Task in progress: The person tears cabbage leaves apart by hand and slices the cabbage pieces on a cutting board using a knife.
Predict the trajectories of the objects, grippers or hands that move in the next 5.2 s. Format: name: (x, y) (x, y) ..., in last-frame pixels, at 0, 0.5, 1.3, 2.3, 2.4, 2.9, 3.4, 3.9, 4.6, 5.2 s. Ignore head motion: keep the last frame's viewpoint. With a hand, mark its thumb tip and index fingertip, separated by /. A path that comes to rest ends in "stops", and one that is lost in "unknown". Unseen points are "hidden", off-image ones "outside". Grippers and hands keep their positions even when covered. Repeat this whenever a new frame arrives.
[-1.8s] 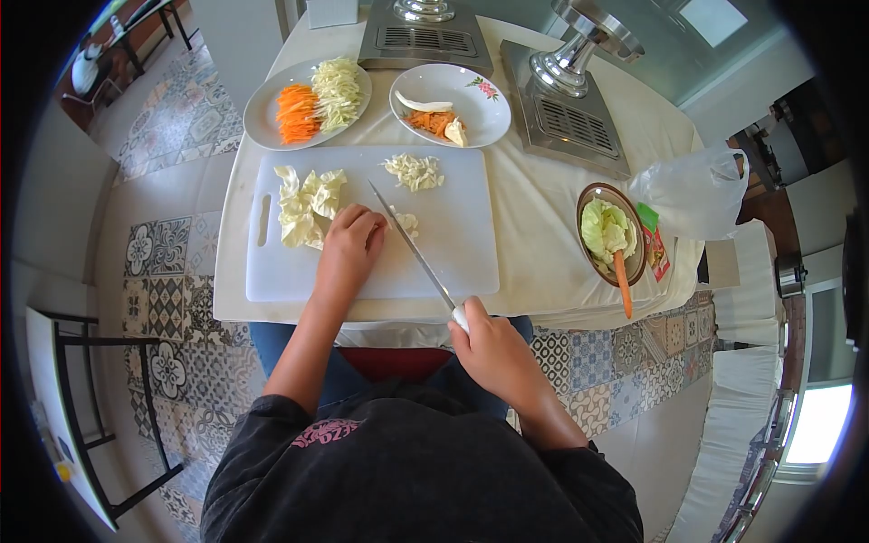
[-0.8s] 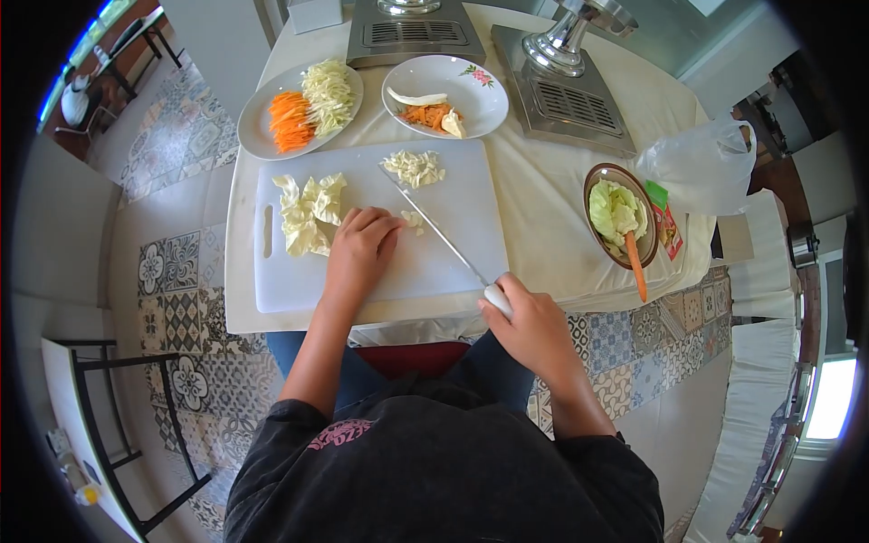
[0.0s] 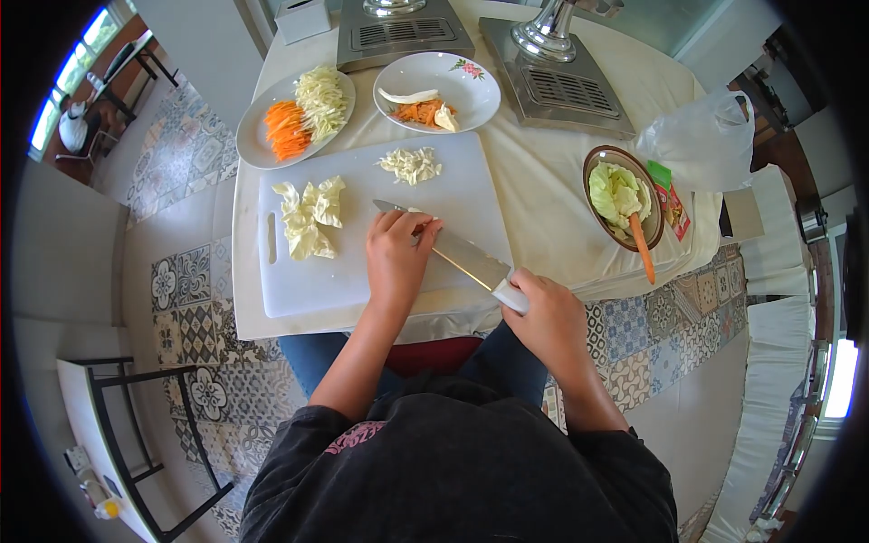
kitchen knife with white handle: (462, 255) (506, 283) (528, 274) (468, 287) (463, 288) (466, 300) (451, 284) (446, 275) (458, 250) (475, 263)
left hand: (436, 224)/(426, 222) (422, 209)/(414, 207) (405, 214)/(404, 206) (390, 250)/(380, 256) (381, 250)/(373, 255) (386, 249)/(379, 240) (386, 243)/(382, 237) (385, 243)/(382, 237) (394, 227)/(390, 217) (373, 226)/(376, 209)
right hand: (508, 302)/(516, 285) (559, 338)/(571, 319) (567, 338)/(582, 323) (515, 343)/(526, 338) (511, 342)/(523, 337) (514, 356)/(534, 359) (496, 336)/(511, 335) (491, 323)/(511, 317) (508, 296)/(521, 287) (534, 288)/(545, 283)

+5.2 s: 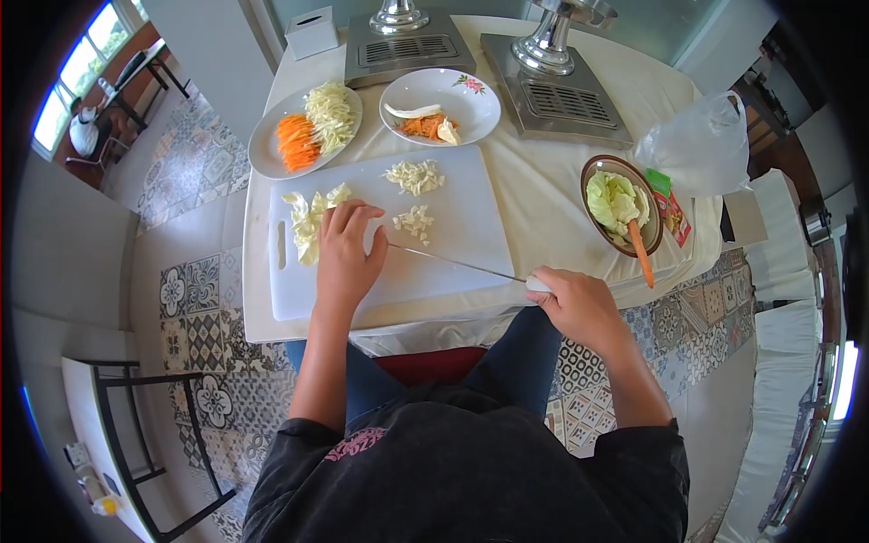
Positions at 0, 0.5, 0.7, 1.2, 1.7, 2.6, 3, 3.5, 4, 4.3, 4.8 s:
kitchen knife with white handle: (475, 269) (457, 224) (455, 204) (451, 190) (451, 191) (469, 206) (476, 229) (497, 233) (476, 246) (485, 244) (483, 243)
pale cabbage leaf piece: (307, 244) (307, 244) (307, 244) (307, 244) (307, 244) (307, 244) (291, 230) (398, 243) (386, 242) (401, 254) (415, 239)
small heap of diced cabbage: (414, 223) (410, 213) (412, 194) (411, 176) stops
left hand: (378, 233)/(381, 217) (346, 249)/(346, 240) (322, 263)/(322, 257) (290, 268)/(282, 253) (296, 267)/(291, 255) (295, 267)/(297, 249) (272, 233)/(272, 230) (374, 234)/(378, 231) (359, 226)/(347, 226) (401, 268)/(382, 248) (411, 276)/(404, 266)
right hand: (533, 292)/(543, 288) (519, 234)/(524, 232) (512, 210)/(518, 208) (506, 197)/(513, 199) (507, 197)/(519, 202) (530, 226)/(546, 232) (530, 265)/(533, 276) (537, 284)/(527, 295) (520, 296)/(523, 307) (530, 294)/(535, 308) (525, 299)/(528, 303)

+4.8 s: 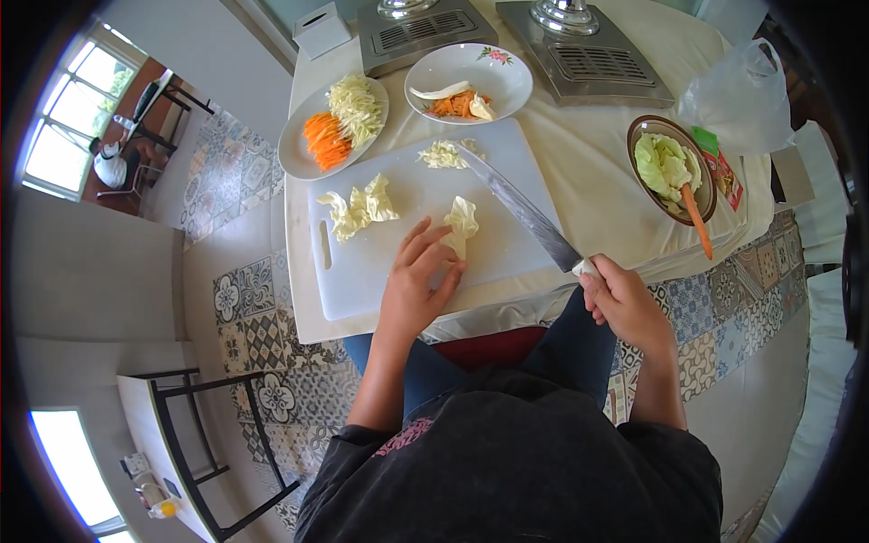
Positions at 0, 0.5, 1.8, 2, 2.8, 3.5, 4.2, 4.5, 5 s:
kitchen knife with white handle: (532, 223) (495, 263) (485, 246) (514, 229) (520, 240) (517, 243) (514, 242) (507, 247) (492, 257)
pale cabbage leaf piece: (459, 227) (459, 228) (464, 217) (464, 217) (465, 235) (465, 239) (472, 239) (468, 242) (466, 246)
left hand: (460, 264)/(451, 255) (456, 257)/(450, 239) (421, 248)/(415, 226) (445, 235)/(457, 214) (467, 257)/(466, 236) (460, 263)/(467, 234) (475, 259)/(474, 239) (464, 262)/(467, 242) (462, 259)/(464, 242)
right hand: (580, 281)/(585, 283) (556, 332)/(527, 281) (539, 307)/(536, 249) (567, 302)/(563, 251) (564, 307)/(562, 266) (561, 304)/(568, 292) (556, 313)/(564, 294) (550, 312)/(558, 290) (539, 309)/(549, 303)

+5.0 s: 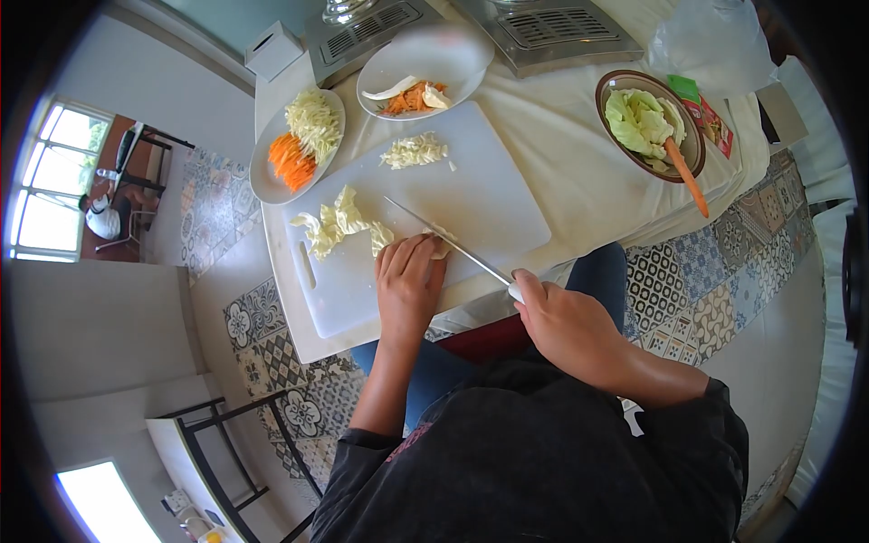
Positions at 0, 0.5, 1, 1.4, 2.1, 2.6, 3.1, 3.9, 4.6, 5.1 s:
kitchen knife with white handle: (464, 252) (476, 263) (446, 241) (495, 265) (522, 265) (531, 267) (511, 267) (512, 274) (495, 246) (488, 252)
right hand: (522, 300)/(532, 291) (541, 321)/(549, 316) (509, 285)/(518, 279) (565, 313)/(569, 301) (582, 306)/(591, 291) (595, 308)/(603, 293) (578, 308)/(585, 293) (577, 319)/(586, 304) (575, 277)/(578, 261) (564, 286)/(573, 273)

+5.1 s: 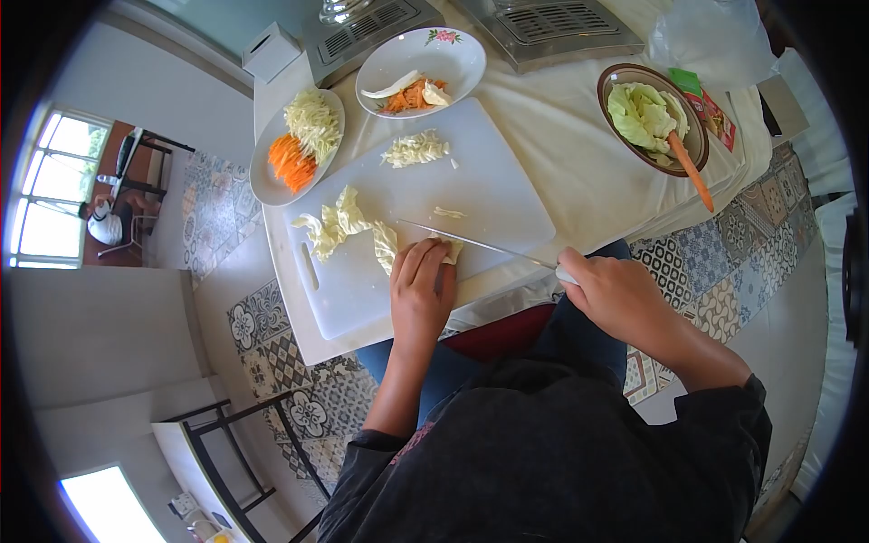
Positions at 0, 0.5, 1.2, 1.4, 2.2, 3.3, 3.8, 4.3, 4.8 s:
kitchen knife with white handle: (493, 250) (499, 261) (501, 263) (470, 251) (482, 234) (495, 239) (484, 244) (518, 260) (481, 247)
right hand: (570, 283)/(578, 270) (574, 293)/(581, 281) (582, 302)/(580, 286) (551, 286)/(548, 269) (560, 254)/(557, 241) (554, 268)/(564, 252) (558, 274)/(563, 256) (584, 294)/(590, 276) (560, 282)/(558, 264)

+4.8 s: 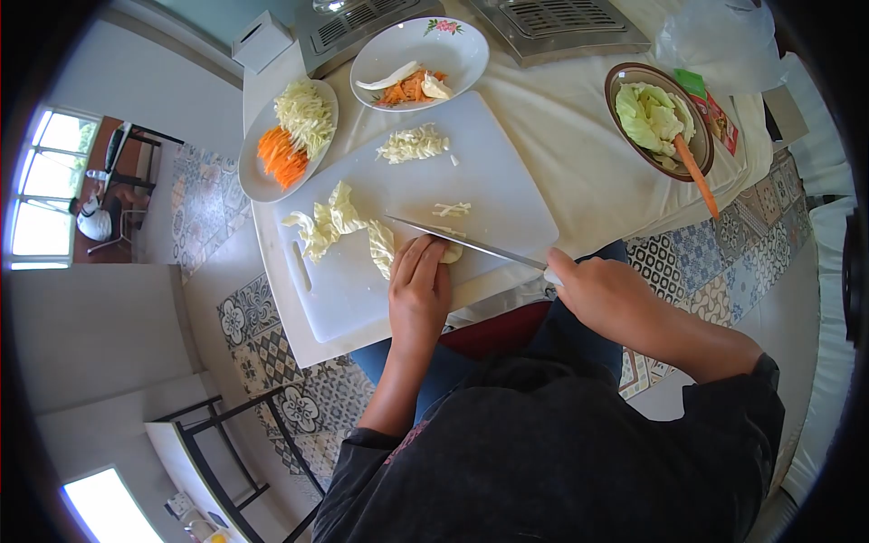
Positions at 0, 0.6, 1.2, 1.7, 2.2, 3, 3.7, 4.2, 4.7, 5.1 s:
kitchen knife with white handle: (482, 248) (525, 257) (509, 247) (496, 252) (497, 251) (528, 261) (483, 246) (496, 235) stops
left hand: (435, 262)/(440, 242) (444, 263)/(442, 244) (441, 266)/(440, 249) (438, 258)/(442, 240) (433, 258)/(442, 242) (433, 256)/(442, 240) (436, 259)/(443, 240) (439, 260)/(441, 227) (452, 258)/(459, 216) (433, 257)/(441, 243)
right hand: (563, 287)/(562, 267) (606, 295)/(607, 274) (580, 284)/(588, 270) (570, 287)/(581, 276) (573, 288)/(580, 270) (592, 299)/(597, 284) (563, 283)/(559, 265) (573, 259)/(571, 248) (570, 268)/(570, 249) (563, 267)/(570, 250)

